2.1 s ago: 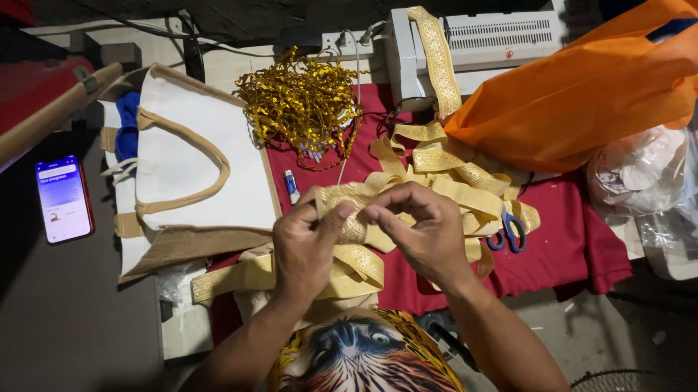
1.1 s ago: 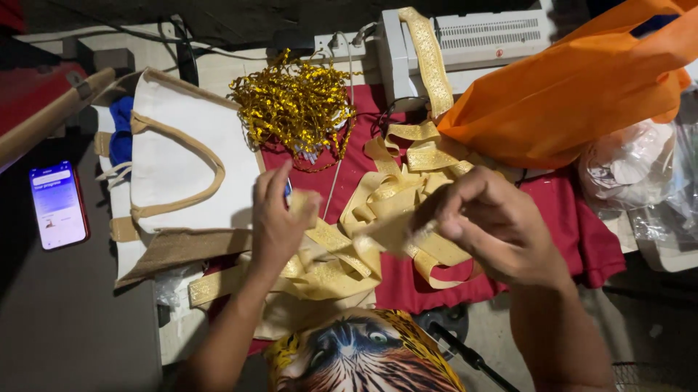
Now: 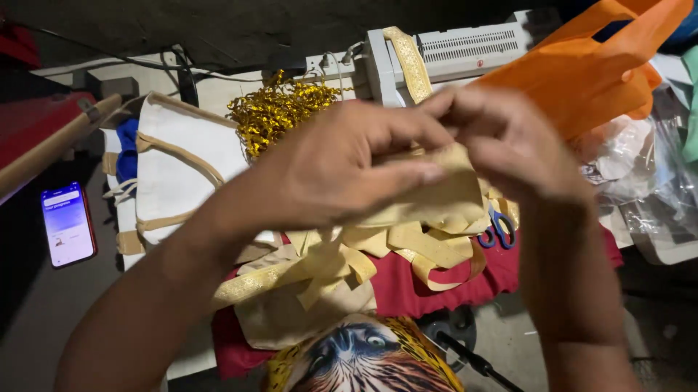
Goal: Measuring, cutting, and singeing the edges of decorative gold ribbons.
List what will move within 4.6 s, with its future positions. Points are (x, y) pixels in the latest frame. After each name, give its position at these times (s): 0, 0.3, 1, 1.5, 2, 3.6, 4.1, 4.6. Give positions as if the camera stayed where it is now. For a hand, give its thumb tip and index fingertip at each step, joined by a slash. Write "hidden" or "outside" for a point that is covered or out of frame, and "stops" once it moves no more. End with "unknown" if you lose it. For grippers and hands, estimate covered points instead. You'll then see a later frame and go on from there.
gold patterned ribbon strip: (431, 185) (485, 140) (428, 112) (398, 167) (369, 155) (350, 44) (362, 76) (394, 76)
left hand: (427, 182)/(442, 167) (326, 178)/(325, 181) (402, 100)/(395, 113) (389, 147)/(392, 156) (331, 138)/(336, 151) (347, 71)/(379, 60) (313, 142)/(396, 139) (344, 171)/(361, 159)
right hand: (461, 142)/(427, 123) (560, 95)/(552, 100) (472, 105)/(465, 117) (427, 160)/(420, 157) (393, 207)/(430, 203) unknown

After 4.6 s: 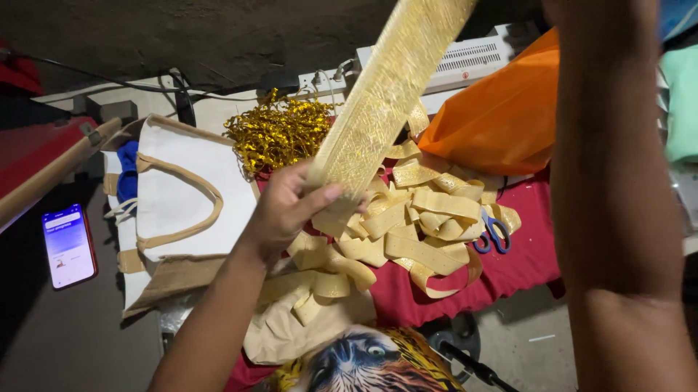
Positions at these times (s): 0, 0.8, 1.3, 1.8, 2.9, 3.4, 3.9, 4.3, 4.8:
gold patterned ribbon strip: (382, 98) (366, 206) (367, 189) (357, 186) (436, 38) (406, 93) (401, 103) stops
gold patterned ribbon strip: (322, 278) (322, 278) (322, 278) (322, 278) (322, 278) (327, 270) (311, 276) (291, 277) (353, 231)
left hand: (337, 190)/(353, 177) (364, 199)/(372, 189) (354, 161)/(380, 164) (333, 154)/(358, 144) (320, 225)/(342, 227) (303, 254)/(311, 254) (291, 278)/(291, 274) (296, 297)/(287, 277) (282, 291)/(275, 262)
right hand: outside (398, 192)/(389, 148) (419, 241)/(344, 214) (367, 243)/(353, 240) (440, 16)/(427, 16) (420, 114)/(425, 109) (355, 227)/(356, 217) (310, 298)/(315, 290) (467, 155)/(455, 149)

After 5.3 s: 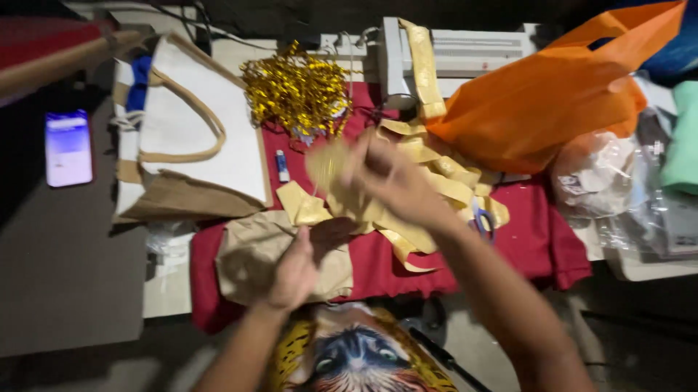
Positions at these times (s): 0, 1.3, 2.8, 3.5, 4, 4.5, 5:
gold patterned ribbon strip: (338, 185) (274, 141) (271, 164) (270, 164) (270, 163) (271, 162) (272, 168)
small blue lighter: (282, 166) (282, 166) (333, 186) (333, 202) (333, 201) (334, 198) (336, 192)
left hand: (305, 218)/(330, 214) (291, 184)/(294, 186) (287, 178)/(289, 184) (290, 176)/(295, 186) (292, 175)/(299, 184) (293, 177)/(298, 185) (296, 187)/(297, 197)
right hand: (351, 178)/(350, 174) (294, 166)/(291, 169) (327, 194)/(320, 190) (346, 189)/(329, 206) (341, 187)/(329, 213) (341, 182)/(328, 210) (349, 178)/(327, 196)

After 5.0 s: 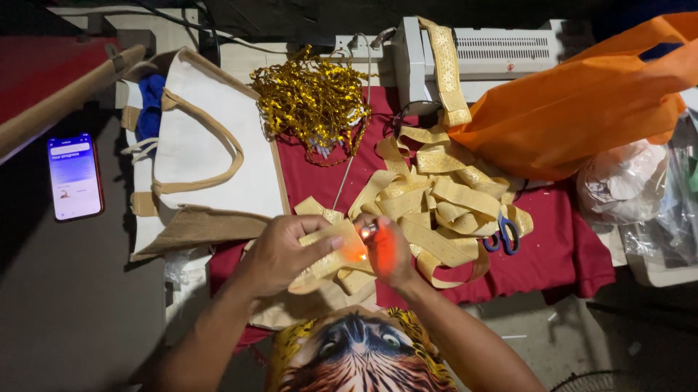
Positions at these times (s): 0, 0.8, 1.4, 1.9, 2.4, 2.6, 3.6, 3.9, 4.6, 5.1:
gold patterned ribbon strip: (330, 250) (333, 258) (333, 244) (334, 245) (334, 247) (335, 250) (337, 252) (338, 256) (334, 249) (341, 288)
small blue lighter: (369, 232) (391, 243) (374, 249) (373, 240) (371, 238) (370, 231) (367, 230) (366, 228) (369, 237) (377, 240)
left hand: (340, 245)/(337, 251) (341, 251)/(343, 259) (340, 236)/(342, 243) (343, 237)/(345, 243) (343, 240)/(342, 246) (345, 242)/(344, 249) (347, 244)/(342, 255) (349, 248)/(344, 256) (344, 240)/(346, 246) (347, 282)/(349, 287)
right hand: (384, 219)/(359, 235) (430, 226)/(372, 243) (383, 238)/(364, 261) (384, 226)/(358, 240) (382, 227)/(372, 221) (381, 222)/(364, 223) (382, 219)/(356, 228) (376, 217)/(358, 235) (379, 224)/(348, 239) (396, 236)/(364, 236)

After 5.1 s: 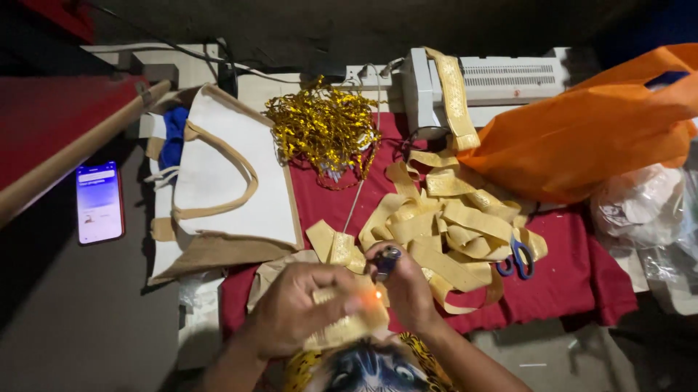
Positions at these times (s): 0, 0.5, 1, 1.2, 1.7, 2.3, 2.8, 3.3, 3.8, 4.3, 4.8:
gold patterned ribbon strip: (351, 310) (348, 267) (351, 262) (350, 265) (354, 279) (354, 275) (350, 264) (349, 259) (367, 238) (382, 253) (354, 285)
small blue lighter: (386, 262) (405, 268) (395, 270) (395, 271) (410, 281) (419, 279) (406, 252) (394, 265) (457, 202) (483, 207) (402, 257)
left hand: (357, 305)/(359, 310) (346, 267)/(348, 270) (340, 261)/(339, 251) (339, 266)/(334, 256) (336, 283)/(341, 278) (337, 281)/(334, 274) (339, 265)/(333, 259) (340, 259)/(336, 253) (330, 287)/(337, 279) (335, 289)/(336, 272) (353, 282)/(356, 269)
right hand: (405, 259)/(373, 259) (386, 275)/(375, 261) (360, 265)/(364, 262) (361, 267)/(364, 263) (362, 292)/(383, 234) (372, 285)/(401, 234) (377, 251)/(370, 233) (364, 266)/(361, 255) (433, 199)/(448, 187) (454, 213)/(455, 204) (374, 284)/(363, 257)

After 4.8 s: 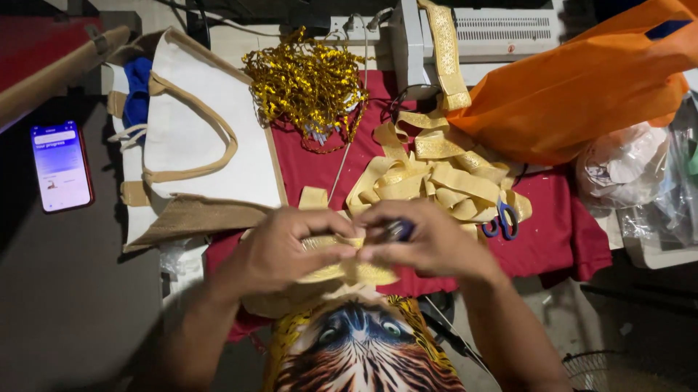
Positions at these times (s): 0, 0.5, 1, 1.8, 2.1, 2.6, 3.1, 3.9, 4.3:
gold patterned ribbon strip: (347, 259) (352, 203) (382, 203) (320, 225) (340, 234) (327, 236) (330, 240) (336, 247) (339, 250)
small blue lighter: (397, 230) (453, 190) (577, 145) (385, 240) (394, 222) (386, 216) (372, 245) (374, 238) (373, 231)
left hand: (346, 257)/(349, 243) (297, 246)/(301, 236) (254, 249)/(253, 239) (306, 217)/(302, 200) (339, 240)/(340, 226) (325, 227)/(327, 229) (335, 230)/(332, 234) (341, 234)/(334, 241) (344, 240)/(338, 245)
right hand: (368, 259)/(356, 230) (434, 202)/(424, 157) (541, 142)/(540, 140) (361, 250)/(361, 244) (358, 234)/(356, 215) (381, 230)/(373, 217) (385, 233)/(364, 244) (384, 225)/(357, 239) (383, 218)/(366, 241)

